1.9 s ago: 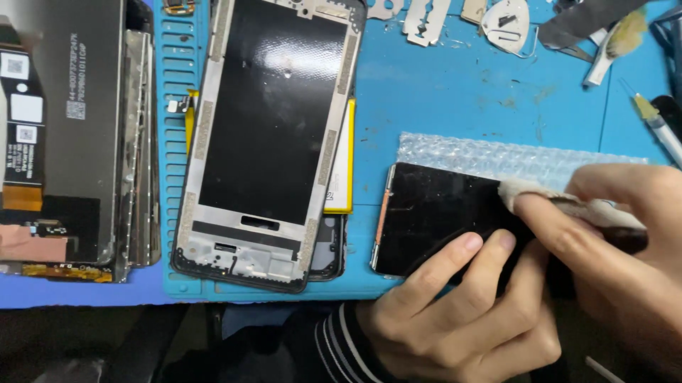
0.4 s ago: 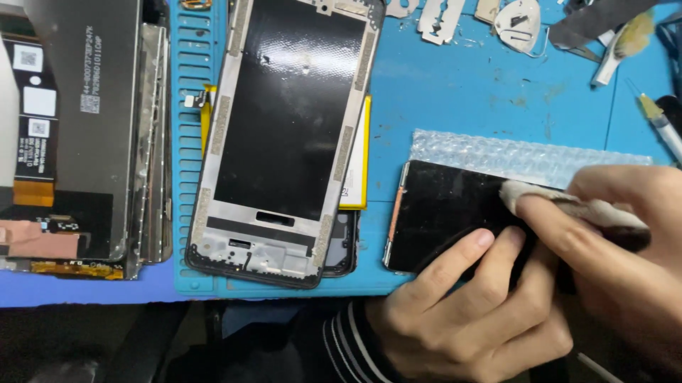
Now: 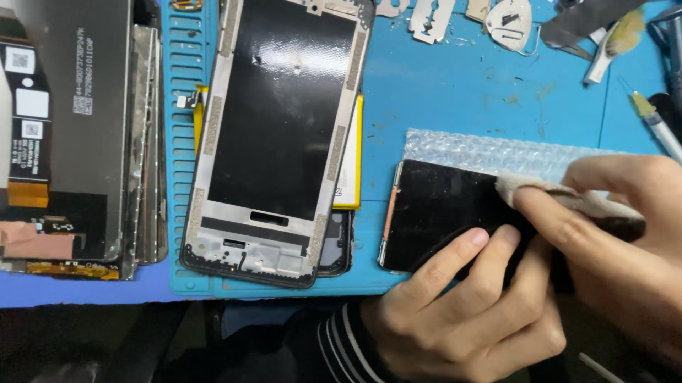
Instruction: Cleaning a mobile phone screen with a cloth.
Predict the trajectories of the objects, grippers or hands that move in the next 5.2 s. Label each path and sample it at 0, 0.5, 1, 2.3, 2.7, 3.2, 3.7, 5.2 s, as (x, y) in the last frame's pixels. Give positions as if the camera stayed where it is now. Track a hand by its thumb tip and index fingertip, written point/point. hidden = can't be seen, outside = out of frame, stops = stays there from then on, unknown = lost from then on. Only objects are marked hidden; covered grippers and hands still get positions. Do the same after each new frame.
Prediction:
white cleaning cloth: (565, 198) (571, 198) (569, 195) (539, 195) (565, 198) (567, 195) (563, 191) (561, 201)
right hand: (552, 233)/(514, 193) (559, 235)/(515, 194) (552, 248)/(509, 209) (538, 224)/(501, 197) (542, 226)/(516, 202) (526, 224)/(522, 231) (547, 232)/(509, 183) (532, 237)/(504, 199)

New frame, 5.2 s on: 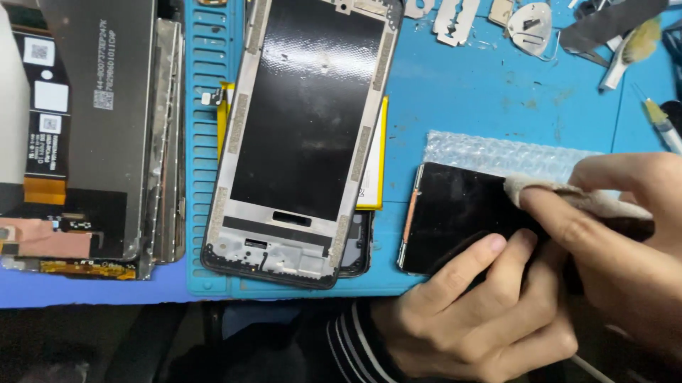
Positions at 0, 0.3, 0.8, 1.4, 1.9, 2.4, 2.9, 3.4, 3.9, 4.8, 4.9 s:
white cleaning cloth: (575, 199) (564, 198) (631, 224) outside outside outside outside (594, 197) (584, 197) (555, 173) (589, 180)
black phone screen panel: (526, 230) (523, 230) (537, 239) (575, 243) (606, 252) (651, 239) (607, 226) (567, 216) (557, 216) stops
left hand: (560, 282)/(558, 283) (559, 278)/(561, 280) (567, 276)/(570, 280) (547, 299)/(591, 242) (545, 302)/(639, 200) (573, 292)/outside (549, 281)/(646, 181) (556, 268)/(583, 249) (546, 253)/(554, 250) (543, 255)/(553, 248) (538, 251)/(559, 249)
right hand: (545, 235)/(518, 197) (535, 222)/(515, 199) (620, 259)/(584, 222) outside outside outside outside/(679, 220) (585, 237)/(555, 200) (549, 236)/(541, 200) (540, 202)/(513, 172) (581, 211)/(539, 179)

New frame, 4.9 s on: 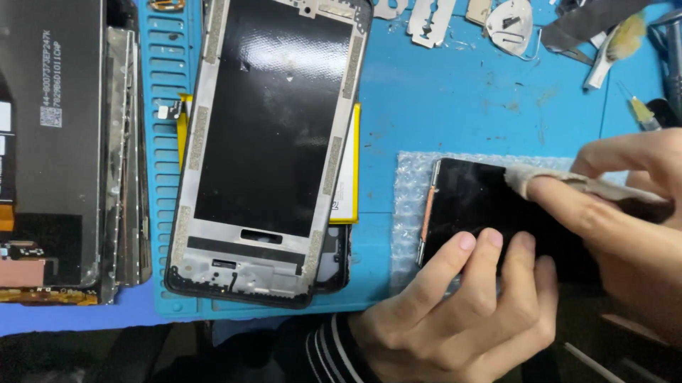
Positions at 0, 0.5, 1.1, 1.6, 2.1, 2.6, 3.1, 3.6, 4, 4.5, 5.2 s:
white cleaning cloth: (573, 184) (577, 186) (549, 182) (550, 181) (529, 188) (521, 190) (564, 203) (576, 203) (523, 178) (515, 190) (510, 199)
black phone screen panel: (543, 221) (545, 224) (539, 218) (540, 221) (533, 221) (537, 222) (558, 220) (557, 221) (551, 220) (548, 223) (548, 228)
left hand: (523, 261)/(544, 259) (538, 263)/(543, 260) (538, 267)/(533, 264) (525, 260)/(531, 265) (532, 263)/(537, 256) (542, 278)/(535, 286) (538, 290)/(532, 286) (529, 284)/(530, 285) (529, 290)/(526, 288) (536, 298)/(529, 288) (534, 303)/(531, 290)
right hand: (567, 215)/(524, 184) (545, 226)/(533, 193) (543, 237)/(537, 194) (544, 222)/(494, 182) (519, 233)/(492, 197) (515, 226)/(493, 196) (548, 227)/(515, 206) (548, 252)/(530, 201) (546, 210)/(503, 182) (529, 218)/(488, 189) (528, 225)/(480, 198)

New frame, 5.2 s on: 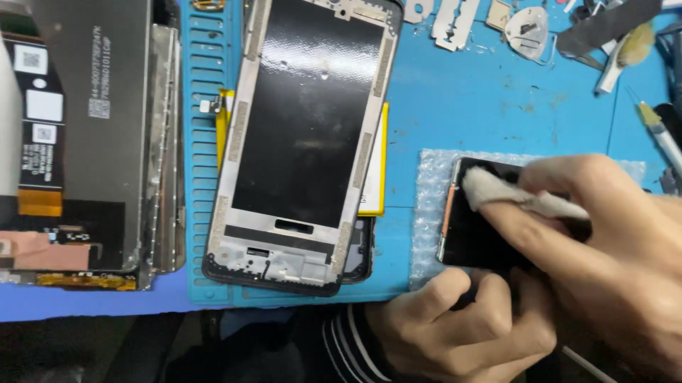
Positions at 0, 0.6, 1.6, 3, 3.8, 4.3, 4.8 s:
white cleaning cloth: (519, 197) (523, 181) (505, 187) (575, 186) (534, 209) (529, 218) (530, 195)
left hand: (543, 293)/(539, 281) (539, 284)/(536, 276) (540, 284)/(534, 281) (533, 277)/(531, 286) (527, 295)/(530, 285) (520, 307)/(534, 287) (521, 301)/(548, 280)
right hand: (536, 222)/(491, 195) (521, 216)/(487, 188) (519, 211)/(483, 188) (573, 223)/(545, 193) (513, 242)/(493, 209) (554, 244)/(496, 226) (536, 213)/(489, 193)

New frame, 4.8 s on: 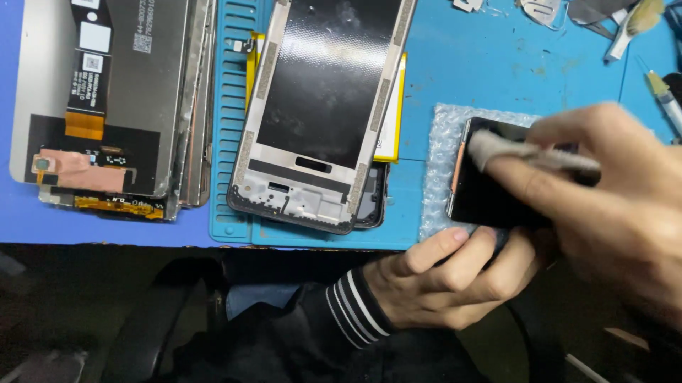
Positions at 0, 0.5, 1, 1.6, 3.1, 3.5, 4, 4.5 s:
white cleaning cloth: (527, 156) (502, 171) (578, 157) (520, 169) (510, 190) (512, 183) (521, 212) (516, 210)
left hand: (516, 254)/(542, 233) (521, 252)/(542, 231) (521, 240)/(541, 225) (519, 222)/(550, 217) (505, 228)/(526, 223) (525, 236)/(540, 220) (505, 236)/(531, 223) (499, 233)/(546, 230)
right hand: (533, 175)/(488, 154) (522, 187)/(464, 160) (558, 200)/(523, 160) (531, 200)/(486, 170) (534, 224)/(482, 192) (525, 196)/(480, 172) (543, 251)/(498, 221) (540, 243)/(488, 212)

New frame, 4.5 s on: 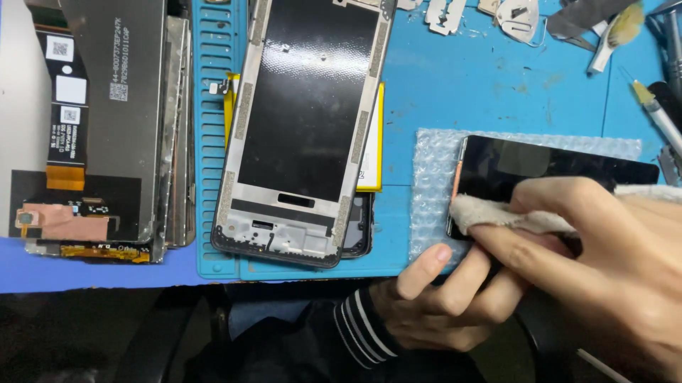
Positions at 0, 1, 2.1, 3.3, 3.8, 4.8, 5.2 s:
white cleaning cloth: (511, 219) (503, 217) (521, 210) (638, 318) (553, 338) (569, 285) (613, 320)
left hand: (496, 243)/(541, 240) (502, 240)/(527, 235) (523, 281)/(550, 263) (488, 292)/(473, 262) (546, 381)/(568, 347) (592, 352)/(584, 347) (618, 260)/(652, 152)
right hand: (538, 251)/(483, 223) (530, 244)/(467, 212) (550, 224)/(483, 201) (585, 350)/(574, 324) (544, 378)/(532, 368) (643, 356)/(634, 367) (638, 366)/(641, 359)

